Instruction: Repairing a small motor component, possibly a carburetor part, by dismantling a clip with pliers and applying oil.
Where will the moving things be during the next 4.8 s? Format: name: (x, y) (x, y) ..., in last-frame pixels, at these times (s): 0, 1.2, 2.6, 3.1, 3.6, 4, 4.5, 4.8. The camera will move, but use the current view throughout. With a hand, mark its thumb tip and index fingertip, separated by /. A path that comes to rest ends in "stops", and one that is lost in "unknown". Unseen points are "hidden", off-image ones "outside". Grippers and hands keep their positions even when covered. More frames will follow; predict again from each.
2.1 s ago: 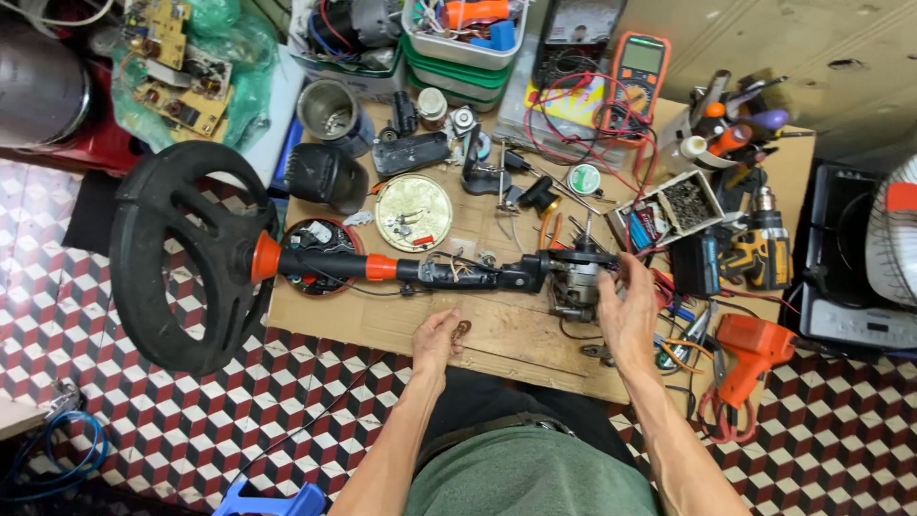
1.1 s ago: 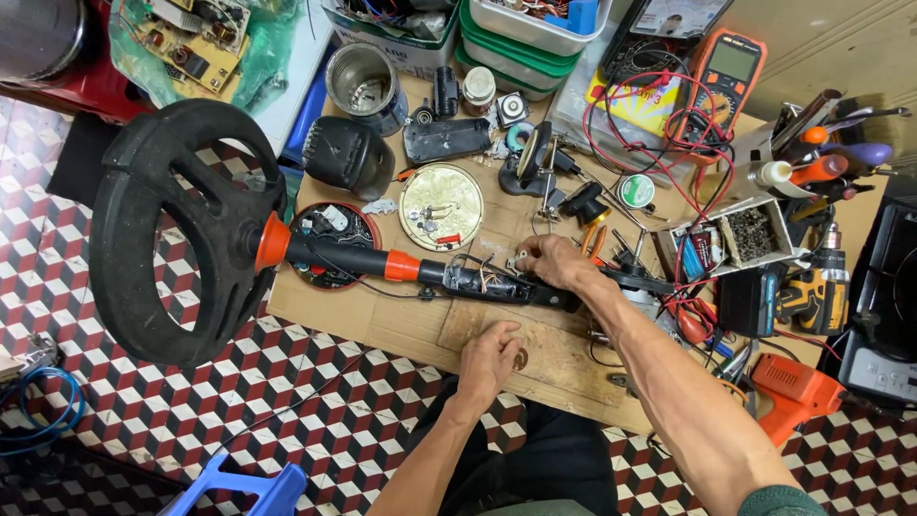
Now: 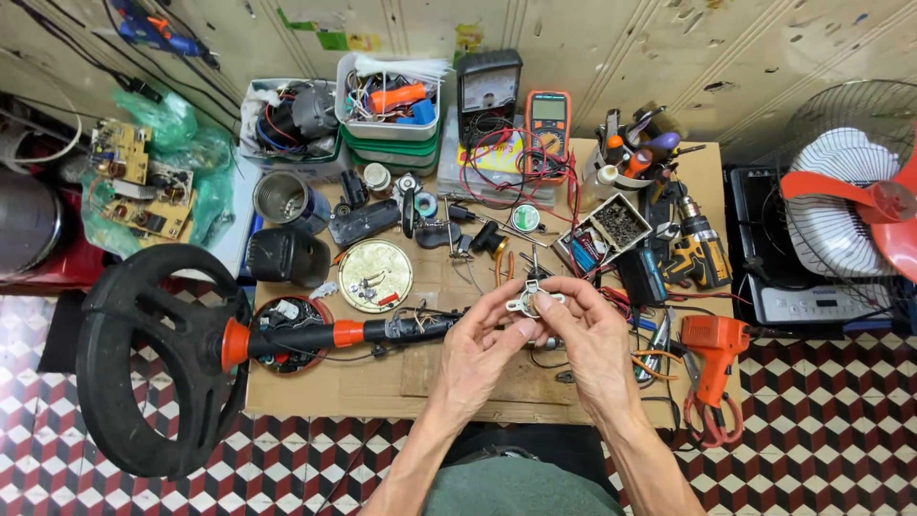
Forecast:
small metal bearing bracket with clip: (530, 300) (526, 311) (523, 317) (523, 324) (525, 328) (529, 334) (522, 349) (521, 351)
left hand: (528, 328)/(520, 283) (511, 328)/(515, 293) (514, 335)/(514, 299) (511, 337)/(516, 304) (512, 341)/(519, 308) (512, 343)/(521, 314) (506, 350)/(518, 327) (507, 348)/(517, 324)
right hand: (543, 300)/(536, 288) (552, 318)/(543, 298) (541, 335)/(540, 317) (537, 347)/(539, 318) (539, 350)/(540, 323) (561, 342)/(552, 323) (546, 349)/(540, 324) (545, 354)/(537, 332)

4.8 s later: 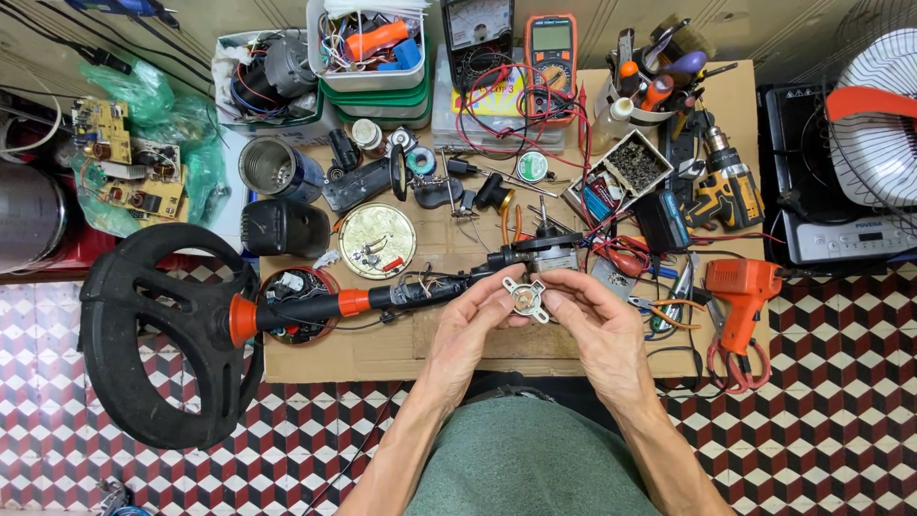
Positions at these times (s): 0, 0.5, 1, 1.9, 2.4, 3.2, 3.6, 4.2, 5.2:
left hand: (509, 296)/(522, 268) (510, 296)/(524, 271) (523, 308)/(524, 272) (520, 301)/(526, 276) (525, 309)/(525, 278) (523, 317)/(523, 283) (521, 319)/(518, 290) (515, 307)/(517, 281) (495, 289)/(515, 276)
right hand: (553, 301)/(545, 277) (552, 300)/(546, 277) (557, 299)/(552, 277) (551, 311)/(551, 286) (555, 311)/(553, 287) (546, 312)/(545, 288) (539, 313)/(543, 291) (543, 307)/(541, 286) (540, 297)/(533, 284)

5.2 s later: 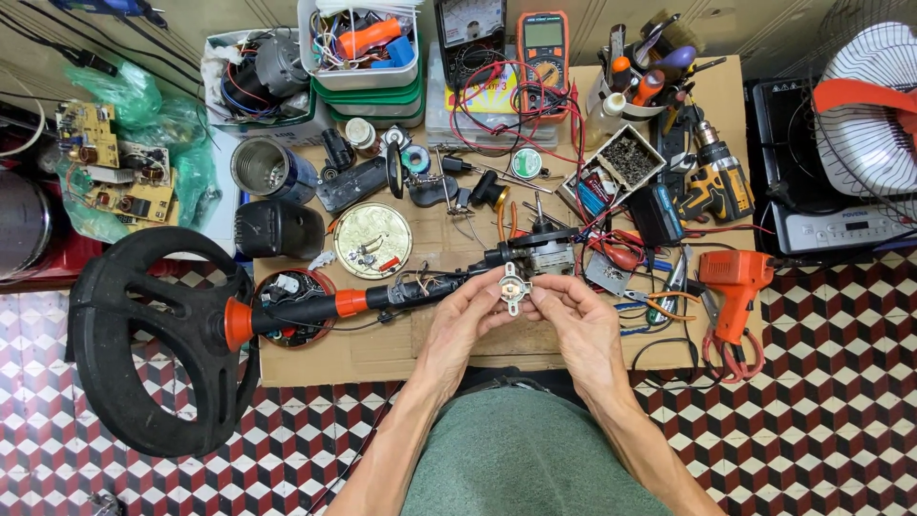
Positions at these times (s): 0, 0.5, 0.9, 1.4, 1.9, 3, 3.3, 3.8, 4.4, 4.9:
small metal bearing bracket with clip: (512, 290) (527, 286) (526, 286) (538, 281) (545, 280) (530, 283) (532, 282) (536, 274) (513, 267) (526, 276)
left hand: (495, 285)/(514, 272) (516, 294)/(521, 271) (508, 290)/(521, 273) (512, 283)/(528, 266) (523, 286)/(542, 275) (516, 281)/(536, 272) (517, 286)/(532, 275) (523, 294)/(527, 267) (507, 282)/(515, 265) (517, 295)/(526, 271)
right hand: (538, 293)/(532, 280) (539, 302)/(545, 280) (534, 305)/(538, 283) (543, 301)/(551, 276) (544, 304)/(571, 262) (530, 309)/(554, 262) (534, 306)/(564, 260) (533, 298)/(568, 251) (514, 307)/(551, 255) (550, 303)/(558, 270)

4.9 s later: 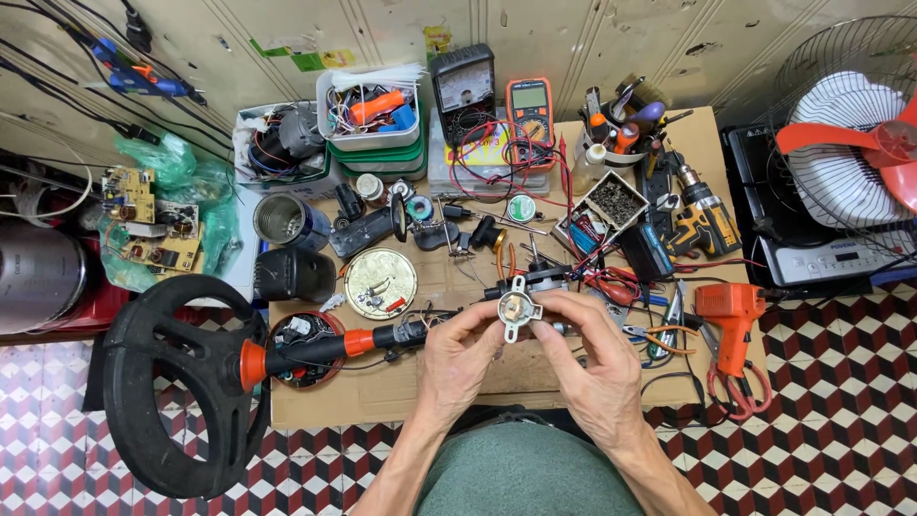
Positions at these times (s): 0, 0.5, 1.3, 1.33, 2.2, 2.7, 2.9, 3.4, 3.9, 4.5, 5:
small metal bearing bracket with clip: (516, 308) (514, 308) (524, 316) (524, 315) (507, 310) (492, 306) (491, 306) (523, 352) (542, 343) (514, 381) (485, 375)
left hand: (509, 327)/(517, 304) (506, 326)/(512, 304) (512, 334)/(520, 312) (510, 332)/(519, 308) (505, 316)/(505, 303) (488, 307)/(486, 296) (487, 307)/(486, 289) (521, 356)/(516, 339) (541, 348)/(535, 330) (512, 387)/(506, 364) (482, 382)/(477, 364)
right hand: (538, 332)/(543, 301) (530, 336)/(536, 308) (544, 340)/(544, 316) (544, 339)/(545, 315) (537, 343)/(536, 317) (675, 375)/(669, 348) (630, 348)/(625, 350) (577, 342)/(566, 321) (648, 296)/(642, 292) (653, 294)/(653, 294) (645, 346)/(648, 359)

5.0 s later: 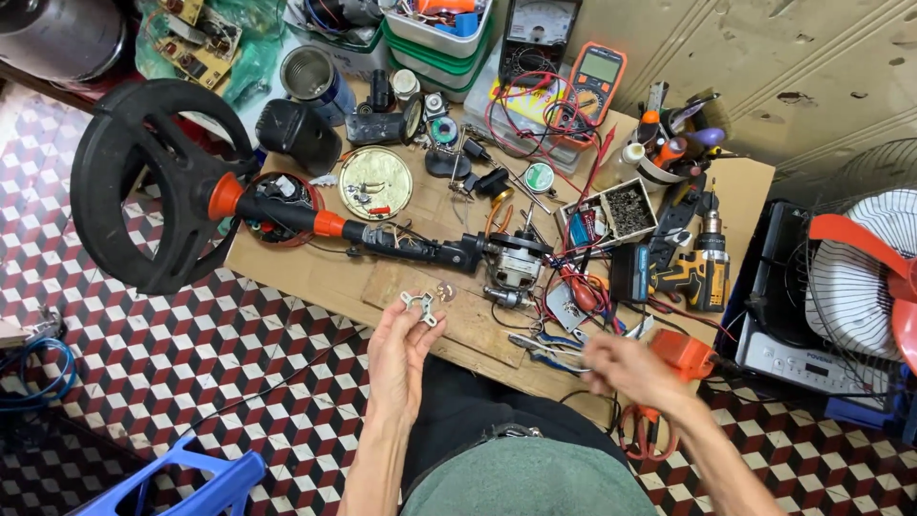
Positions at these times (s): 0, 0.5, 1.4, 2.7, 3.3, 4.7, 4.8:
small metal bearing bracket with clip: (420, 307) (437, 282) (428, 227) (497, 275) (485, 280) (502, 288) (503, 288)
long steel tweezers: (532, 196) (532, 196) hidden (637, 289) (599, 290) (592, 330) (598, 330)
left hand: (412, 310)/(418, 295) (433, 282)/(441, 271) (420, 223)/(434, 217) (494, 278)/(498, 254) (483, 286)/(485, 260) (498, 295)/(500, 270) (499, 294)/(502, 271)
right hand: (588, 358)/(585, 371) (551, 245)/(550, 236) (556, 217)/(564, 215) (569, 287)/(576, 255) (537, 288)/(540, 267) (530, 303)/(543, 278) (535, 303)/(547, 280)

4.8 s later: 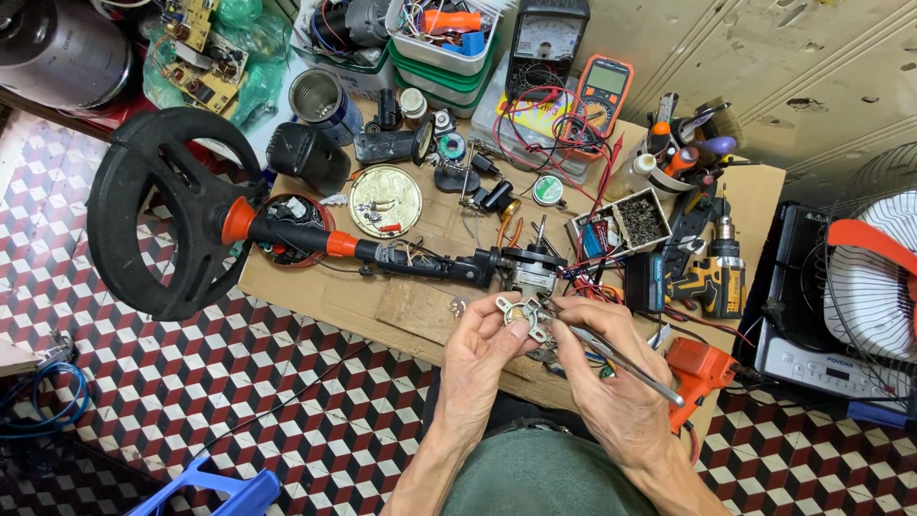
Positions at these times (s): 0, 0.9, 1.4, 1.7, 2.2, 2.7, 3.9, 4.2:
long steel tweezers: (620, 361) (607, 369) (609, 367) (605, 350) (595, 333) (579, 352) (629, 365) (627, 364)

